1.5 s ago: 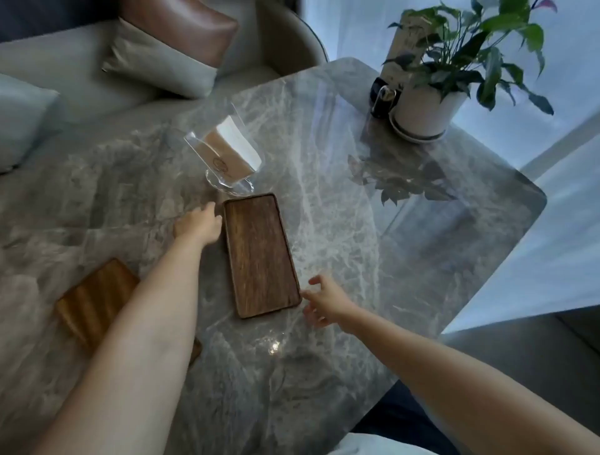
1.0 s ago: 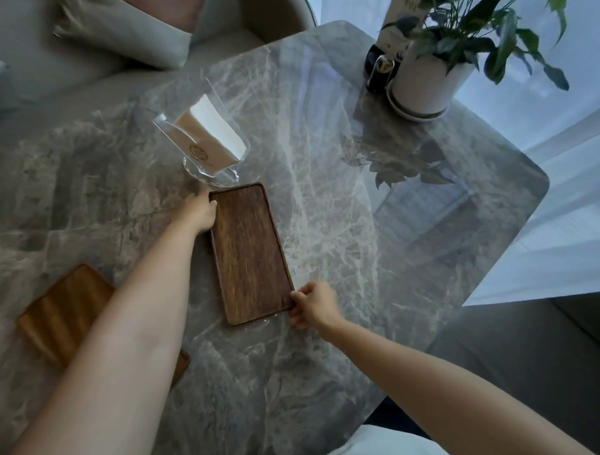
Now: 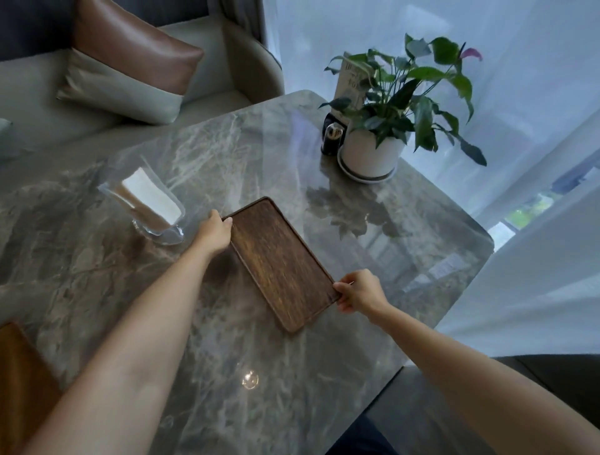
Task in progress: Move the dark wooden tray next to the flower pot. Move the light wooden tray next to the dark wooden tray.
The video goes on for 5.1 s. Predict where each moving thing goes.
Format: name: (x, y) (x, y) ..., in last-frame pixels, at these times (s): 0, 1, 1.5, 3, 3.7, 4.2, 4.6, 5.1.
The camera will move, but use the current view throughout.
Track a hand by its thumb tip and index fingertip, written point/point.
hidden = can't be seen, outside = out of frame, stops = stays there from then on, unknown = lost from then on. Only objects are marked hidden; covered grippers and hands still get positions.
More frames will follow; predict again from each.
dark wooden tray: (282, 264) (330, 194) (333, 189) stops
light wooden tray: (21, 394) (21, 394) (21, 394) (21, 394) (19, 412) (29, 413) (71, 326) (228, 215)
left hand: (227, 217)/(216, 222) (284, 166)/(271, 172) (293, 168)/(277, 158) outside outside outside outside (163, 160)/(149, 165)
right hand: (336, 283)/(336, 294) (374, 201)/(375, 208) (377, 196)/(381, 199) outside (81, 425)/(82, 438) (102, 415)/(99, 427) (148, 337)/(150, 348) (294, 234)/(298, 245)

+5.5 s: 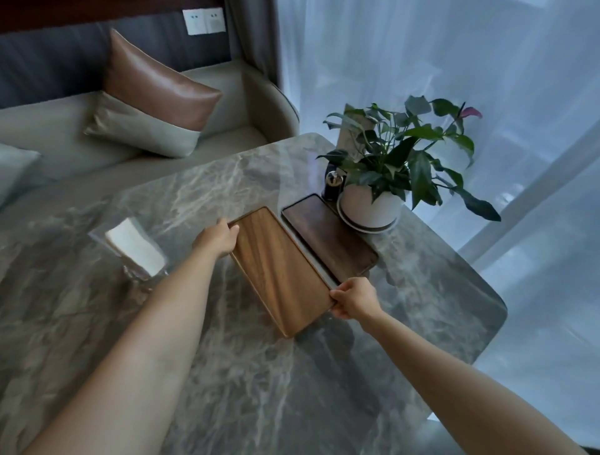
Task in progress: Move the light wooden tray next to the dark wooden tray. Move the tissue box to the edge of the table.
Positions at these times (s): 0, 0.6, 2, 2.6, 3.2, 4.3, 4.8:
light wooden tray: (279, 271) (290, 264) (284, 258) stops
clear acrylic tissue box: (134, 250) (134, 250) (134, 250) (132, 253) (176, 279) (412, 283) (484, 268)
left hand: (235, 224)/(221, 224) (248, 229)/(233, 229) (78, 236)/(59, 215) (108, 236)/(87, 228) (165, 279)/(127, 254) (393, 276)/(367, 254) (479, 261)/(447, 234)
right hand: (332, 291)/(334, 296) (337, 281)/(341, 285) (136, 259)/(153, 198) (141, 271)/(136, 217) (196, 300)/(188, 241) (442, 314)/(463, 252) (521, 300)/(545, 244)

